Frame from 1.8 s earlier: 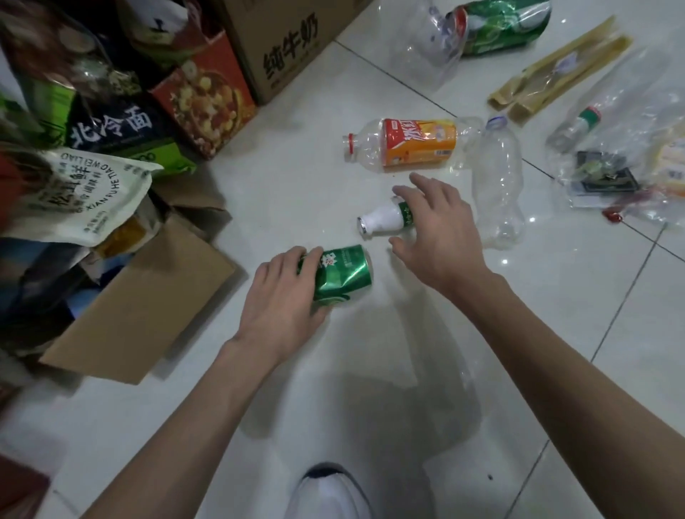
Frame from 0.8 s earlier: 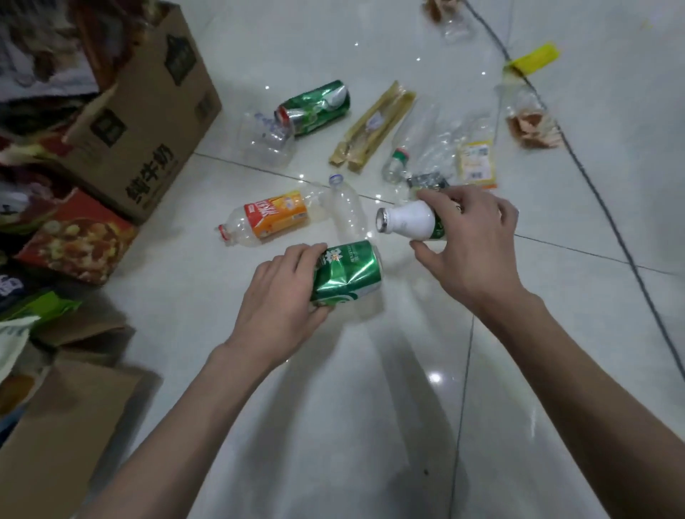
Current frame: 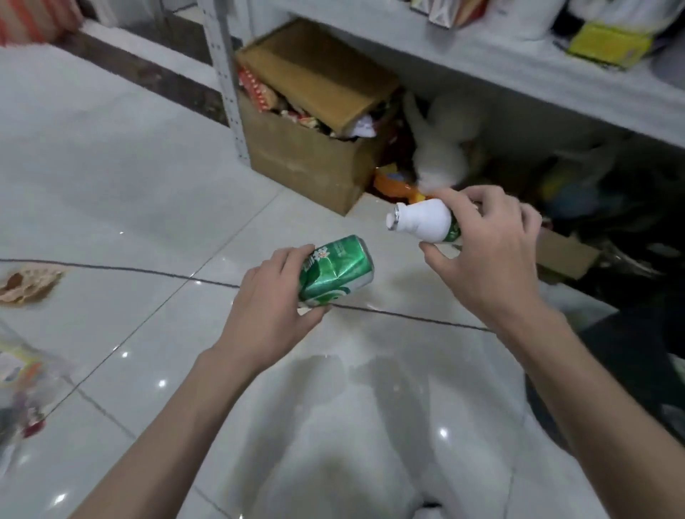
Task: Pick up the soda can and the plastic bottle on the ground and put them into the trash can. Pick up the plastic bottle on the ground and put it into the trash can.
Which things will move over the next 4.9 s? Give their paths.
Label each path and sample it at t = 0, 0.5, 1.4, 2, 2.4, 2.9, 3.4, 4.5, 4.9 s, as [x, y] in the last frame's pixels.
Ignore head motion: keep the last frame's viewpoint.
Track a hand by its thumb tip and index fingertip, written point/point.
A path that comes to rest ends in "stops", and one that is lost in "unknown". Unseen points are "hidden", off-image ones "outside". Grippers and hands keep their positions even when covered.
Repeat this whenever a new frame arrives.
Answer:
green soda can: [332, 272] [574, 306] [656, 377] stops
small white bottle with green label: [433, 220] outside outside stops
left hand: [330, 308]/[312, 249] [627, 342]/[620, 277] outside [410, 261]/[400, 229] [127, 358]/[109, 325] outside outside outside outside
right hand: [431, 243]/[442, 193] outside outside [481, 258]/[494, 219] [234, 289]/[226, 246] outside outside outside outside

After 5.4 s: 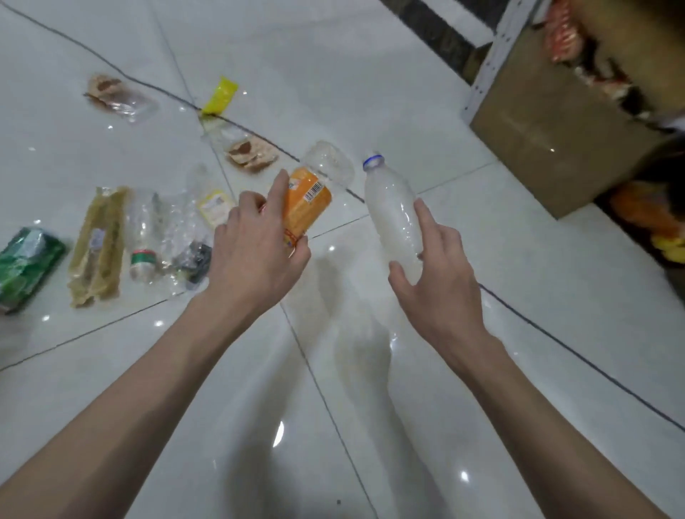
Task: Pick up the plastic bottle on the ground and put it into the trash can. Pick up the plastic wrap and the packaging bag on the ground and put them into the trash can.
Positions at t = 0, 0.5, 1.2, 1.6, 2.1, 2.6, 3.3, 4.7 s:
plastic bottle with orange label: [304, 203] outside outside outside stops
clear plastic bottle with blue neck ring: [393, 214] outside hidden hidden hidden hidden hidden hidden
left hand: [307, 235]/[284, 170] outside outside outside outside unknown
right hand: [395, 264]/[424, 201] outside unknown

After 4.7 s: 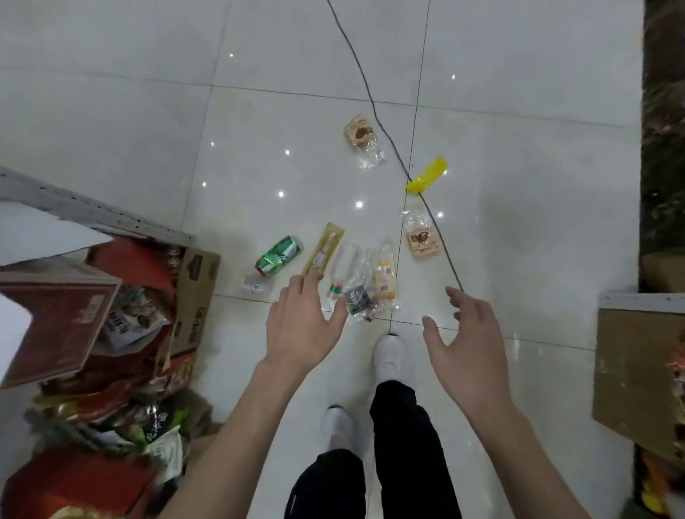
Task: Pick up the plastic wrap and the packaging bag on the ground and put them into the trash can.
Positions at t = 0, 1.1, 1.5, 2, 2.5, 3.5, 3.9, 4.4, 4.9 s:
clear plastic bottle with red and green label: [342, 271] [342, 271] [348, 257] [371, 232] [485, 246] outside outside outside outside
clear packaging bag with yellow label: [384, 278] [384, 278] [387, 273] [420, 259] [521, 297] outside outside outside outside
left hand: [342, 298]/[320, 274] [354, 267]/[347, 247] [353, 265]/[348, 242] [381, 246]/[376, 206] [504, 288]/[519, 212] outside outside outside outside
right hand: [428, 319]/[449, 288] [376, 274]/[389, 260] [389, 272]/[391, 256] [432, 252]/[429, 233] [578, 312]/[591, 277] outside outside outside outside

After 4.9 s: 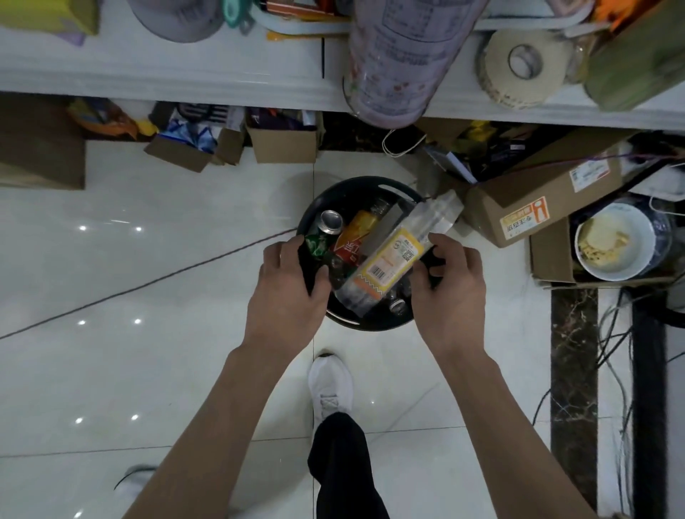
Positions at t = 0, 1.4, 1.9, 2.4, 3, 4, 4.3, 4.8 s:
left hand: [324, 266]/[301, 236] outside outside outside outside outside outside outside
right hand: [420, 264]/[430, 235] outside outside outside outside outside outside outside

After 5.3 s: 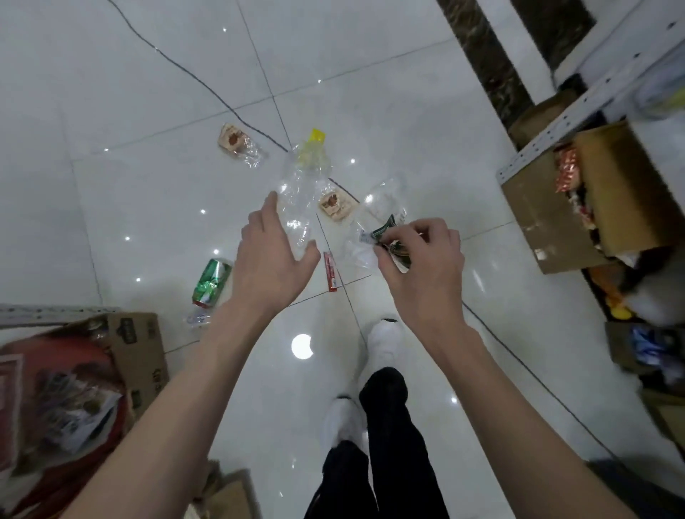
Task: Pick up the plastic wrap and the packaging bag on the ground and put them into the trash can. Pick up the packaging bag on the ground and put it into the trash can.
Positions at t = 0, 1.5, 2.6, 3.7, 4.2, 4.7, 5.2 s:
crumpled clear plastic wrap: [303, 193] outside outside hidden hidden hidden hidden
clear bag with dark green label: [385, 232] outside outside outside stops
left hand: [313, 240]/[271, 191] outside outside [419, 352]/[402, 317] [275, 307]/[261, 287] [270, 263]/[257, 256] [265, 257]/[251, 251]
right hand: [378, 249]/[383, 240] outside outside [516, 367]/[534, 340] [362, 296]/[371, 272] [327, 244]/[332, 228] [317, 215]/[321, 199]

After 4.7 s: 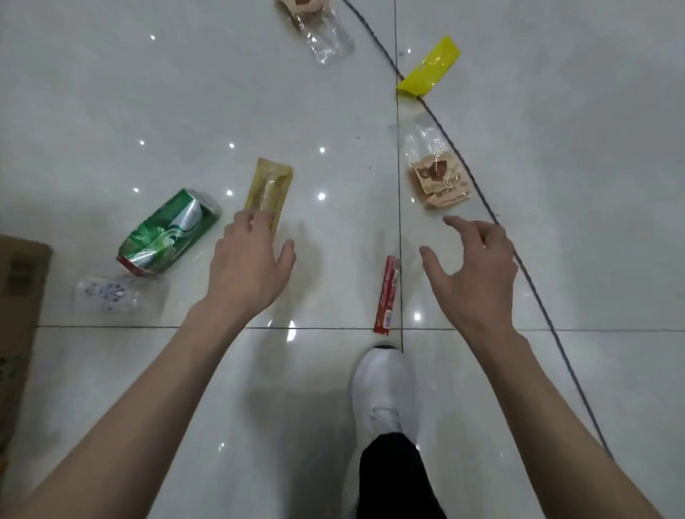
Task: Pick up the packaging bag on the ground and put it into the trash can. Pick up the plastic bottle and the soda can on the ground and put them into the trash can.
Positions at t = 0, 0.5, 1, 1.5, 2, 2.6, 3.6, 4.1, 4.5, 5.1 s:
long tan wrapper: [264, 205] [264, 205] [273, 196] [270, 204] [381, 80] hidden outside outside outside outside
brown and clear snack wrapper: [437, 173] [424, 167] [412, 177] [414, 201] hidden hidden hidden hidden hidden hidden
left hand: [289, 242]/[268, 217] [282, 224]/[261, 203] [279, 205]/[266, 177] [276, 213]/[261, 176] unknown
right hand: [425, 248]/[447, 219] [403, 183]/[422, 157] [400, 190]/[411, 170] [416, 199]/[422, 172] unknown

